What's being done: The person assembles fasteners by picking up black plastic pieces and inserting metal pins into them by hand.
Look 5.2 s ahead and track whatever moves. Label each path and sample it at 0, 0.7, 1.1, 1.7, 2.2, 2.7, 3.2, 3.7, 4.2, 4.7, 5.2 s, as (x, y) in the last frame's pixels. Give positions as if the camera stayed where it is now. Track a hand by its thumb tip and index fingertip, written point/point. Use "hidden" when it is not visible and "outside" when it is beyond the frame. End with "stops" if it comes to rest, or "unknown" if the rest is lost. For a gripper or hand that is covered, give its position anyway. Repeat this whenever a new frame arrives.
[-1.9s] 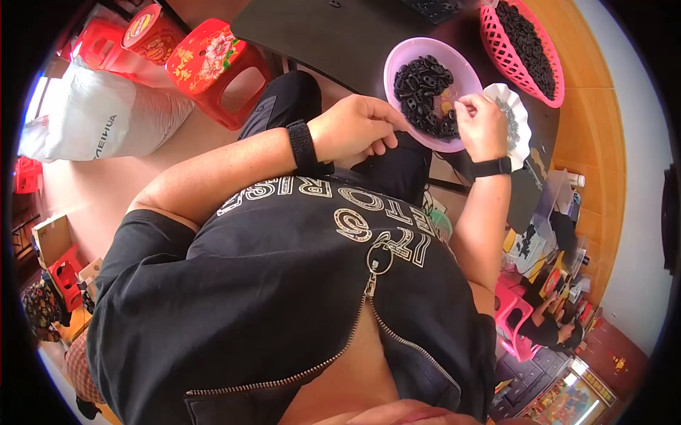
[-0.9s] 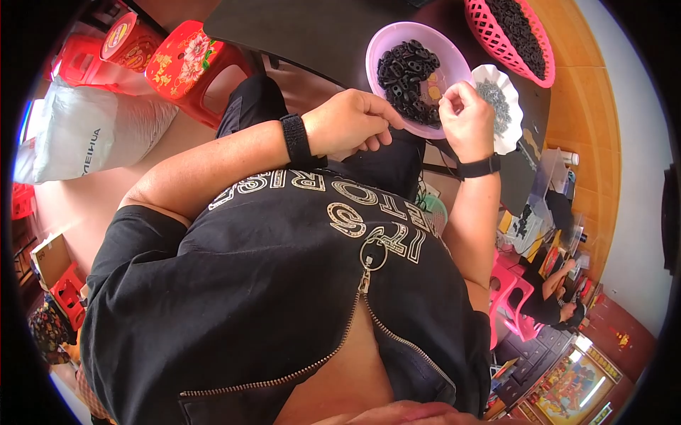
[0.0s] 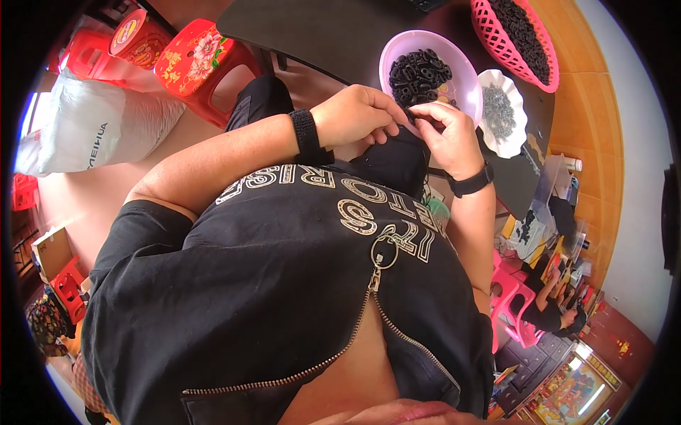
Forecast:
small black plastic plunger: hidden hidden (440, 88) (436, 97) (437, 108) (436, 111) (435, 114) (438, 115) (438, 117) (429, 108) (426, 106)
small metal spring pin: hidden (443, 88) (449, 88) (445, 102) (441, 112) (440, 113) (437, 114) (441, 114) (440, 117) (433, 107) (432, 105)
left hand: (386, 116)/(405, 124) (418, 99)/(427, 93) (438, 89)/(436, 90) (427, 94)/(429, 100) (432, 108)/(431, 112) (432, 108)/(430, 111) (432, 113)/(429, 114) (430, 112)/(429, 117) (434, 107)/(430, 126) (420, 105)/(418, 115) (419, 108)/(416, 114)
right hand: (421, 119)/(416, 111) (444, 92)/(444, 90) (453, 93)/(452, 89) (450, 109)/(451, 104) (448, 114)/(445, 113) (445, 114)/(442, 114) (441, 115)/(438, 117) (446, 115)/(440, 118) (446, 122)/(444, 112) (463, 111)/(467, 106) (442, 106)/(450, 101)

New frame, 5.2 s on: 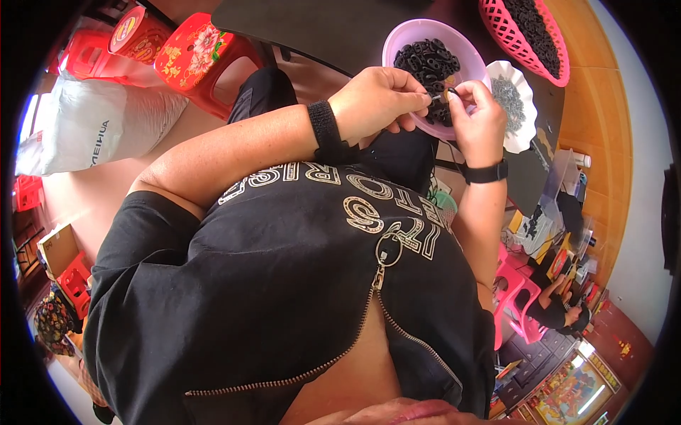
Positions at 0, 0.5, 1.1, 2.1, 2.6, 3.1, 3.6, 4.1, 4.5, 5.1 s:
small black plastic plunger: (430, 98) (435, 102) (439, 110) (439, 117) (437, 116) (437, 105) (438, 106) hidden hidden hidden
black oval plastic fastener housing: (453, 92) (445, 105) (472, 112) (453, 110) (443, 109) (442, 101) (444, 105) (439, 111) (440, 118) (430, 117)
left hand: (423, 100)/(420, 106) (427, 97)/(427, 102) (433, 108)/(430, 113) (437, 113)/(431, 117) (436, 113)/(431, 118) (433, 102)/(433, 108) (433, 104)/(432, 110) (435, 102)/(431, 109) (435, 106)/(429, 113) (418, 102)/(419, 108)
right hand: (448, 97)/(456, 93) (435, 107)/(436, 96) (470, 115)/(470, 93) (458, 112)/(458, 99) (448, 111)/(449, 98) (428, 112)/(444, 93) (432, 113)/(448, 96) (427, 115)/(444, 96) (428, 118)/(440, 104) (424, 122)/(431, 111)

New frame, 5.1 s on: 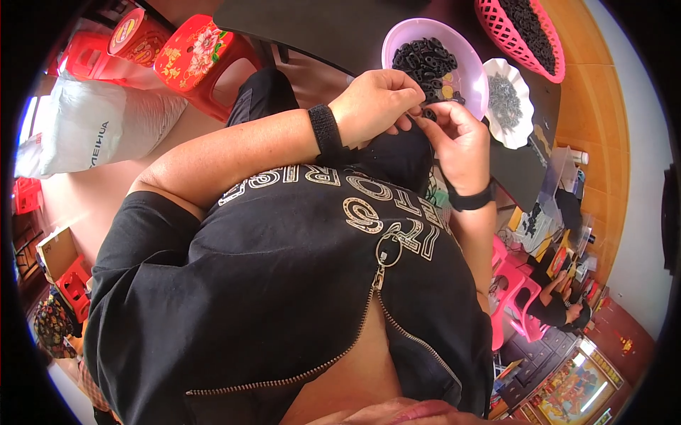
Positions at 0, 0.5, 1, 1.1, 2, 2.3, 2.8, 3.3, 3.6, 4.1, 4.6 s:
small black plastic plunger: hidden hidden hidden hidden hidden hidden hidden (431, 102) (434, 110) (431, 127) (430, 128)
right hand: (423, 118)/(430, 107) (459, 86)/(459, 73) (455, 93)/(451, 85) (455, 93)/(451, 86) (459, 93)/(460, 91) (457, 92)/(456, 89) (446, 92)/(449, 90) (436, 103)/(432, 97) (450, 110)/(447, 99) (440, 120)/(438, 123) (439, 120)/(436, 125)

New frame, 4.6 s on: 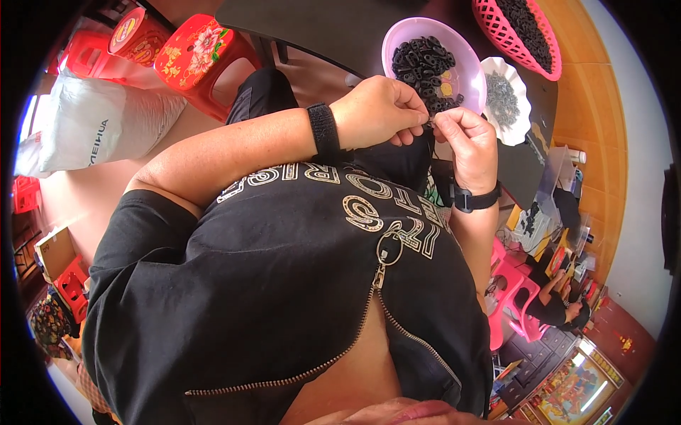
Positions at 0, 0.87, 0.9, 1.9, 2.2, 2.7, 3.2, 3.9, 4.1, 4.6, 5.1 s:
small metal spring pin: (432, 121) (430, 119) (430, 118) (445, 112) (429, 117) (428, 117) (428, 116) (431, 117) (435, 114) (429, 115) (428, 116)
right hand: (438, 116)/(435, 121) (435, 112)/(433, 115) (435, 111)/(433, 114) (450, 114)/(448, 111) (448, 112)/(444, 111) (435, 117)/(429, 115) (435, 115)/(431, 117) (437, 112)/(434, 115) (440, 110)/(438, 114) (433, 111)/(430, 116) (432, 114)/(430, 119)

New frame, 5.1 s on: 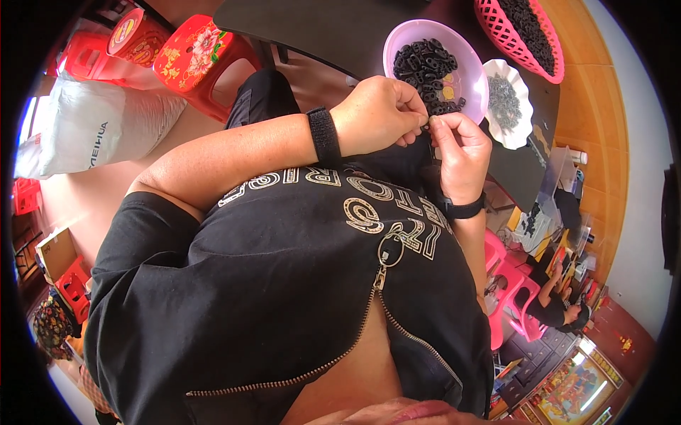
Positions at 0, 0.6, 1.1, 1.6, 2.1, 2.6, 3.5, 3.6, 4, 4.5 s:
small black plastic plunger: (425, 126) (422, 127) (423, 107) (419, 103) (422, 104) (425, 108) (424, 113) (425, 114) (426, 116) (427, 123)
small metal spring pin: (429, 121) (425, 121) (429, 105) (429, 103) (428, 102) (432, 106) (431, 111) (431, 112) (432, 114) (432, 121)
black oval plastic fastener housing: hidden hidden hidden (424, 105) (459, 96) (454, 108) (450, 116) (450, 117) (454, 112) (439, 113)
left hand: (424, 117)/(423, 122) (419, 117)/(419, 121) (418, 104)/(416, 109) (415, 100)/(413, 105) (418, 101)/(417, 106) (420, 105)/(418, 110) (421, 109)/(420, 111) unknown
right hand: (433, 118)/(431, 124) (429, 118)/(427, 126) (455, 96)/(455, 90) (429, 102)/(438, 101) (460, 101)/(462, 90) (463, 105)/(453, 97) (453, 116)/(456, 109) (453, 117)/(460, 110) (460, 116)/(458, 102) (446, 115)/(442, 102)

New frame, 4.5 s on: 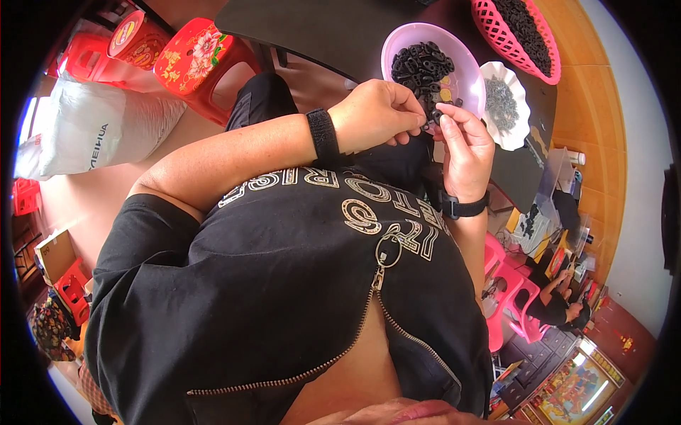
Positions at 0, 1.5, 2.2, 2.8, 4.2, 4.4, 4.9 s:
small black plastic plunger: (426, 125) (424, 123) (422, 119) (421, 109) hidden hidden hidden
black oval plastic fastener housing: (437, 115) (435, 111) (427, 112) (426, 105) (423, 118) stops
left hand: (420, 118)/(420, 122) (420, 114)/(420, 117) (419, 112)/(417, 116) (418, 101)/(418, 105) (419, 109)/(417, 118) (417, 110)/(416, 117) (414, 106)/(413, 113)
right hand: (444, 116)/(441, 104) (442, 112)/(437, 103) (432, 114)/(431, 105) (412, 117)/(429, 94) (416, 121)/(426, 106) (415, 121)/(424, 106) (409, 121)/(424, 103)

